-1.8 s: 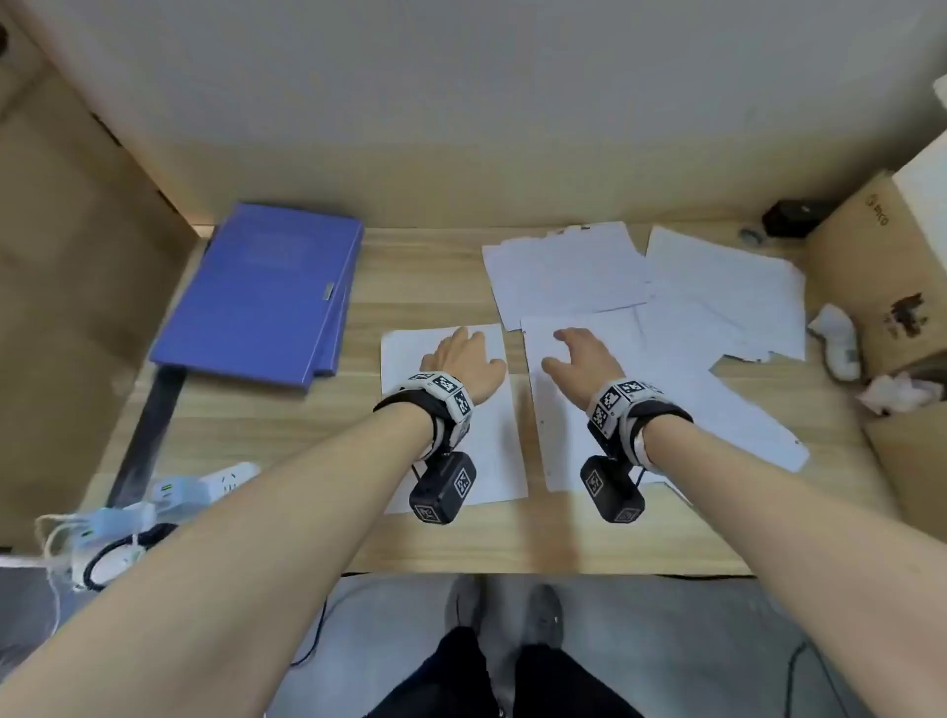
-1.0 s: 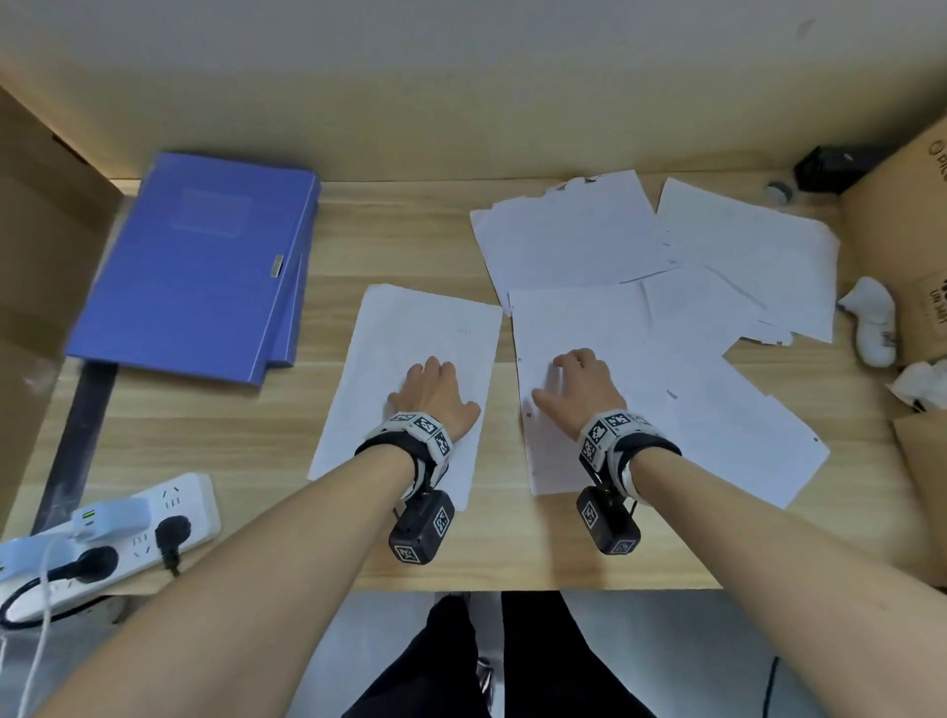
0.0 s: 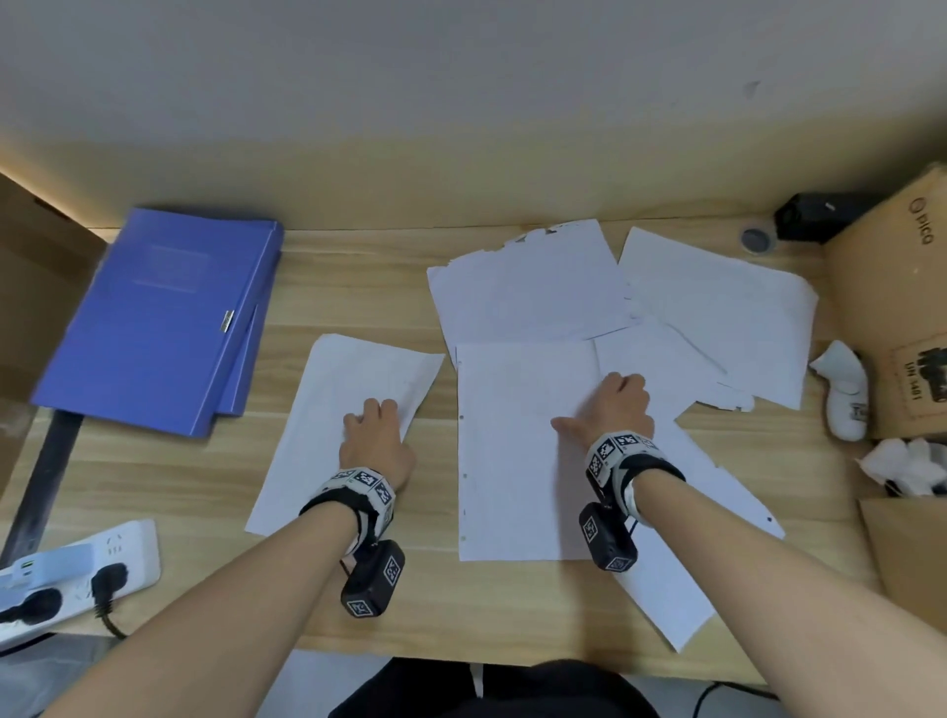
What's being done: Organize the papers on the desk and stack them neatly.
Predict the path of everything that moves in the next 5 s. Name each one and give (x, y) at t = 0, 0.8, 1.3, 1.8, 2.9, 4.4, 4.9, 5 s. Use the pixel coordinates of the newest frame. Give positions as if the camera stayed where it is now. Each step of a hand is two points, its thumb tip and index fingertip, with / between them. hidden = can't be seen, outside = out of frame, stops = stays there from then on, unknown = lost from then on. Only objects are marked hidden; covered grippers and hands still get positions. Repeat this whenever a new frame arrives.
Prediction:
white sheet with printed form: (340, 429) (373, 433) (328, 435) (314, 386) stops
white sheet with bold headings: (530, 449) (518, 416) (386, 425) (398, 428) (377, 444) (400, 454) stops
text sheet with torn edge: (530, 289) (530, 289) (530, 289) (530, 289) (530, 289) (541, 285) (554, 264) (554, 263)
white sheet with printed map: (658, 363) (658, 363) (658, 363) (658, 363) (658, 363) (605, 380) (627, 333) (625, 338)
left hand: (392, 446)/(392, 415) (311, 411)/(321, 383) (300, 419)/(299, 394) (308, 450)/(317, 405) (327, 447)/(333, 441) (503, 344)/(511, 340) (528, 311)/(528, 308) (530, 311)/(527, 309)
right hand: (555, 426)/(607, 394) (571, 387)/(577, 388) (333, 409)/(346, 409) (435, 411)/(482, 389) (442, 341)/(450, 317) (680, 344)/(685, 349) (694, 290)/(697, 289) (679, 302)/(693, 288)

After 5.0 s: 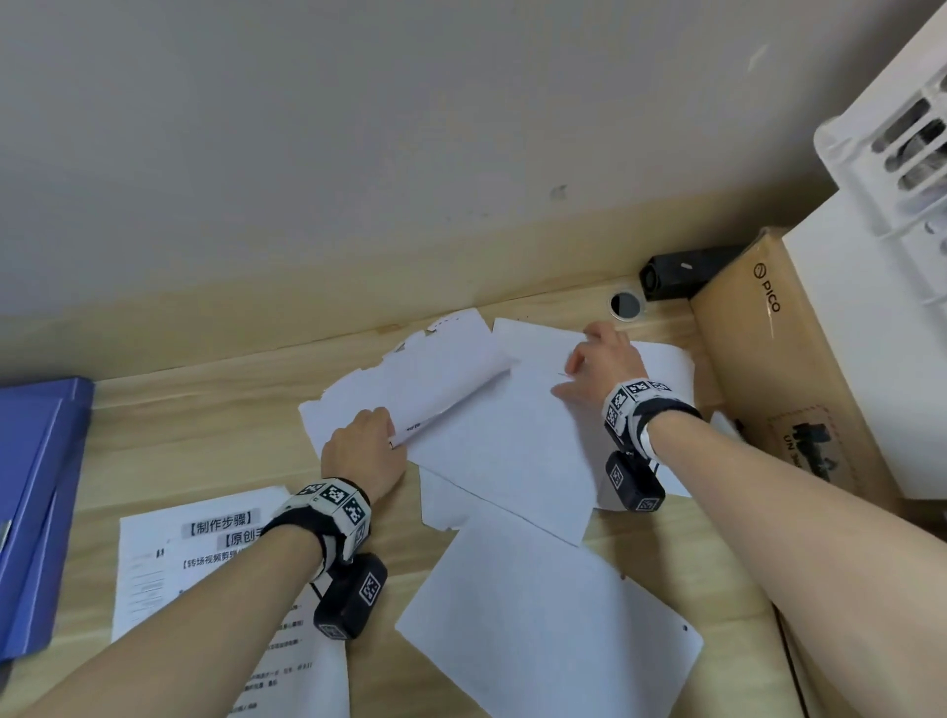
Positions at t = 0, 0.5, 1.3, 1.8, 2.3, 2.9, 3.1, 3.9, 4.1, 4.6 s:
text sheet with torn edge: (410, 379) (409, 377) (307, 479) (306, 541) (323, 535) (238, 508) stops
white sheet with printed table: (621, 378) (601, 478) (531, 316) (513, 404) (515, 410) (518, 407) (527, 407) (403, 551) (397, 584) (417, 562)
white sheet with printed map: (511, 437) (495, 459) (452, 334) (407, 374) (415, 378) (420, 361) (402, 381) (300, 471) (290, 512) (308, 509)
left hand: (391, 440)/(388, 438) (377, 429)/(383, 430) (269, 514)/(249, 471) (256, 599)/(239, 547) (316, 487)/(302, 449) (388, 399)/(380, 406) (355, 393)/(365, 400) (259, 610)/(265, 606) (272, 665)/(270, 687) (242, 650)/(234, 648)
right hand: (557, 392)/(570, 370) (555, 414)/(574, 379) (590, 343)/(576, 328) (491, 471)/(489, 457) (540, 417)/(549, 410) (585, 428)/(620, 433) (626, 416)/(625, 412) (503, 482)/(511, 482) (492, 493)/(489, 473) (493, 486)/(480, 476)

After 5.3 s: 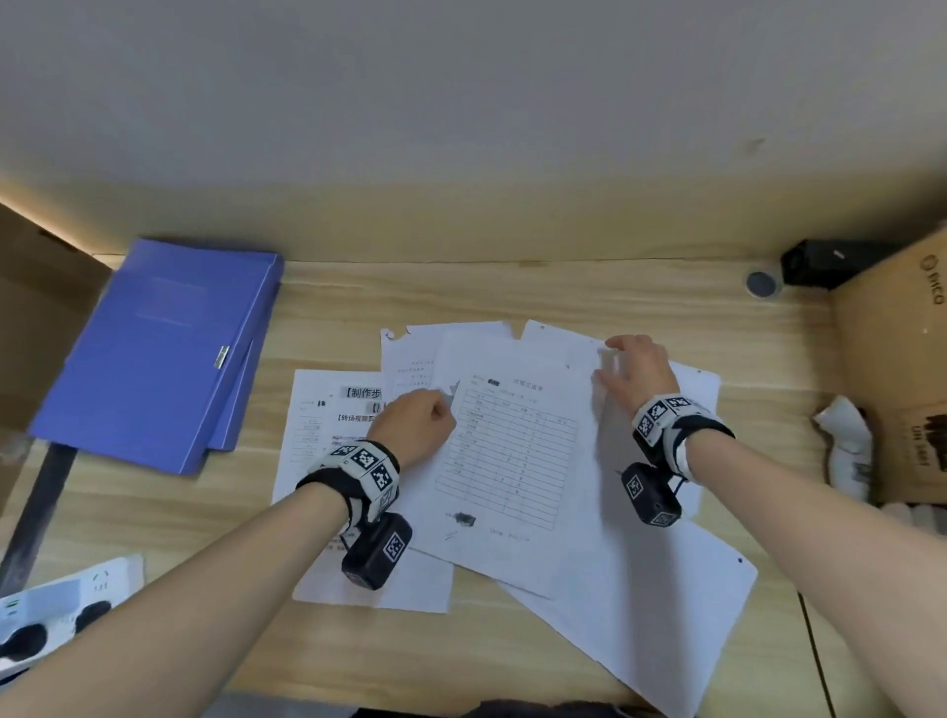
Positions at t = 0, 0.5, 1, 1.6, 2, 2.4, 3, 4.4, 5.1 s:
white sheet with dense text: (651, 607) (651, 607) (646, 601) (735, 429) (671, 365) (544, 465) (506, 455) (420, 554) (502, 431)
white sheet with small diagram: (629, 407) (665, 430) (677, 432) (821, 331) (832, 311) (699, 447) (649, 443) (474, 437) hidden
left hand: (443, 414)/(440, 429) (518, 483)/(537, 446) (606, 532)/(632, 480) (661, 398)/(691, 403) (593, 372)/(611, 386) (489, 474)/(509, 482) (466, 441)/(443, 418) (348, 462)/(365, 459) (416, 364)/(412, 334)
right hand: (599, 374)/(609, 346) (684, 455)/(715, 414) (676, 438)/(704, 398) (833, 373)/(851, 380) (796, 380)/(809, 382) (655, 483)/(657, 476) (656, 414)/(691, 400) (555, 418)/(549, 407) (557, 399)/(559, 396)

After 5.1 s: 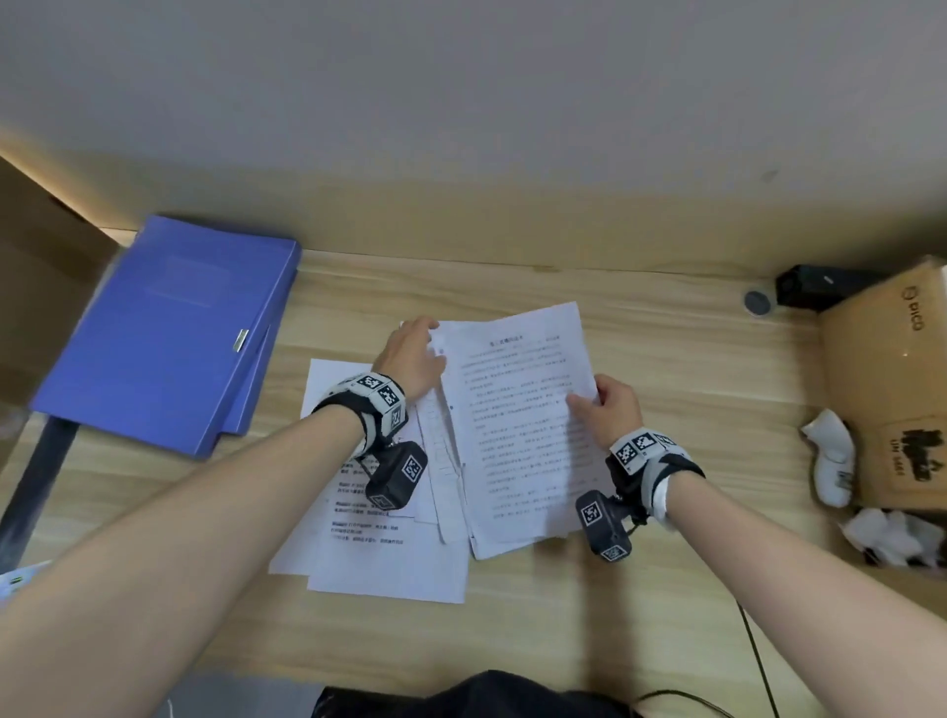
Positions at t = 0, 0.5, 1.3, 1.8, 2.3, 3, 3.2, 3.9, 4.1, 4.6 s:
white sheet with printed form: (317, 388) (317, 388) (300, 409) hidden hidden hidden hidden hidden hidden hidden
white sheet with bold headings: (385, 518) (385, 518) (337, 496) hidden hidden hidden hidden hidden hidden hidden
white sheet with dense text: (521, 426) (492, 434) (434, 488) hidden hidden hidden hidden hidden hidden hidden
stack of white printed papers: (511, 429) (480, 431) (384, 508) (363, 498) (343, 420) (385, 474) (392, 461) (411, 481) (418, 464) (425, 434)
left hand: (439, 357)/(435, 329) (437, 419)/(426, 396) (324, 452)/(317, 424) (357, 469)/(352, 445) (342, 394)/(344, 367) (387, 398)/(390, 367) (391, 379)/(387, 339) (358, 314)/(366, 329) (376, 308)/(392, 329) (410, 382)/(407, 365)
right hand: (573, 398)/(573, 396) (531, 418)/(555, 398) (479, 465)/(500, 448) (426, 478)/(458, 464) (445, 410)/(459, 395) (495, 421)/(510, 396) (502, 406)/(525, 369) (566, 327)/(553, 354) (559, 318)/(539, 342) (522, 342)/(540, 331)

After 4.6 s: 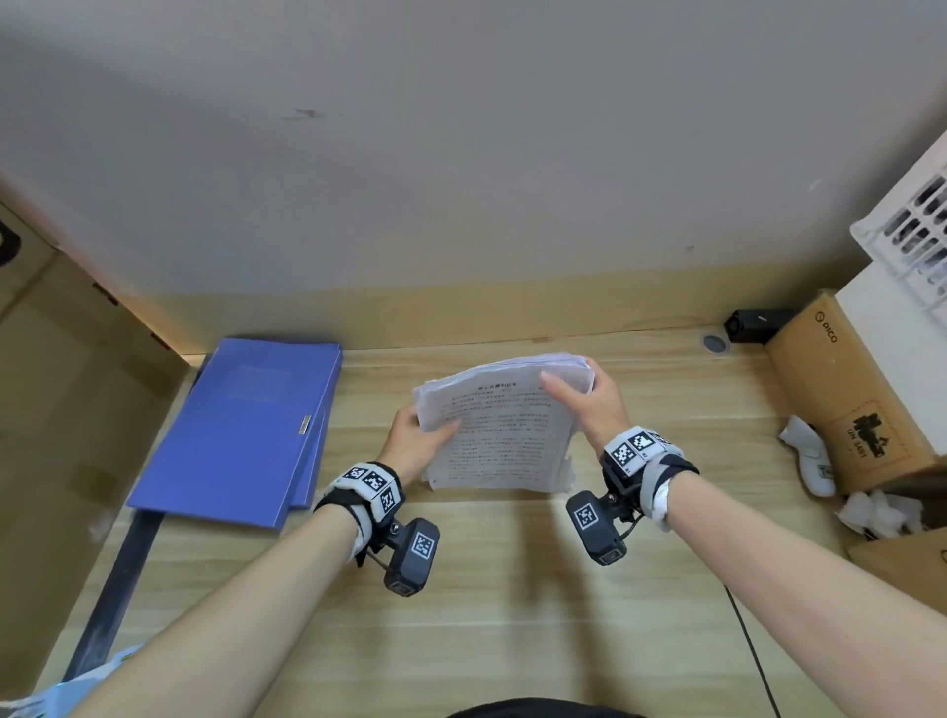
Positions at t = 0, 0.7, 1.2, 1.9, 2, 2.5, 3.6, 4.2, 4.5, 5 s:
white sheet with dense text: hidden hidden hidden (481, 520) (480, 516) (394, 523) (463, 531) hidden hidden hidden
stack of white printed papers: (500, 423) (498, 542) (500, 538) (509, 548) (509, 548) (509, 548) (509, 548) (495, 540) (503, 541) (512, 484)
left hand: (462, 422)/(459, 409) (457, 520)/(445, 509) (464, 526)/(467, 502) (448, 501)/(428, 486) (449, 512)/(444, 502) (360, 534)/(361, 526) (420, 531)/(424, 521) (431, 528)/(423, 511) (454, 524)/(431, 517) (464, 468)/(471, 459)
right hand: (544, 375)/(554, 369) (562, 501)/(571, 477) (543, 503)/(553, 493) (531, 490)/(530, 484) (526, 475)/(525, 474) (564, 481)/(569, 488) (548, 470)/(550, 465) (544, 511)/(557, 520) (541, 507)/(563, 502) (537, 465)/(554, 456)

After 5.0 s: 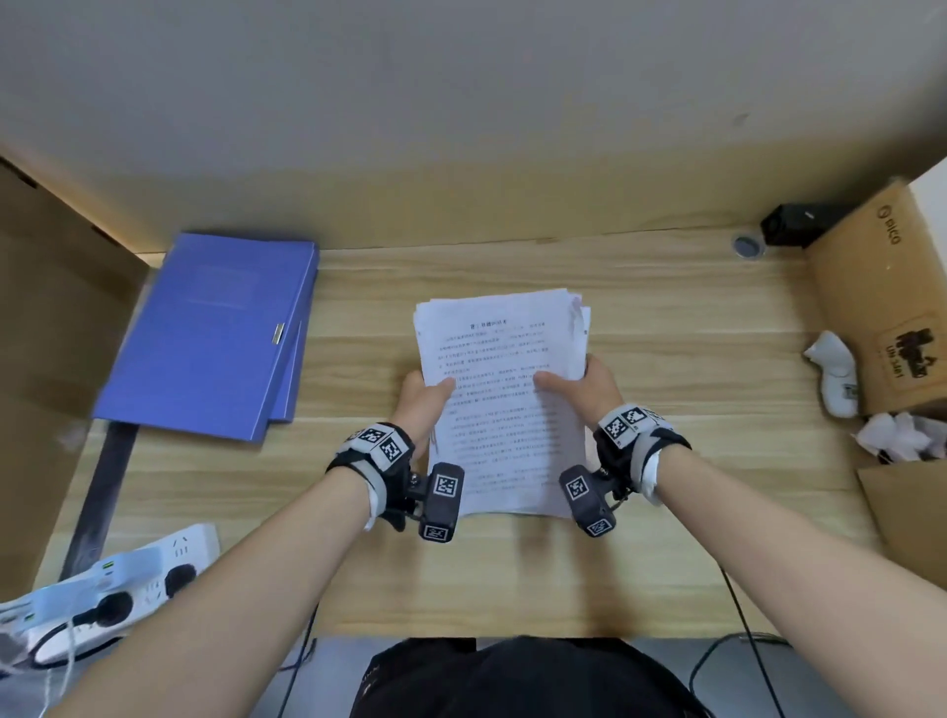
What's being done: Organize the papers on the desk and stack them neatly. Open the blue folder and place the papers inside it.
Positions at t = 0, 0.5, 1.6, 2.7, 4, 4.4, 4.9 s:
stack of white printed papers: (503, 403) (509, 330) (567, 377) (606, 413) stops
blue plastic folder: (209, 333) (209, 333) (209, 333) (209, 333) (216, 335) (323, 339) (412, 385)
left hand: (453, 383)/(462, 373) (469, 324)/(453, 299) (509, 348)/(500, 330) (479, 366)/(474, 357) (171, 366)/(132, 361) (270, 375)/(236, 366) (368, 427)/(329, 409)
right hand: (534, 381)/(553, 371) (557, 321)/(571, 292) (596, 335)/(602, 327) (632, 355)/(642, 323) (283, 378)/(279, 349) (392, 385)/(387, 346) (480, 421)/(475, 405)

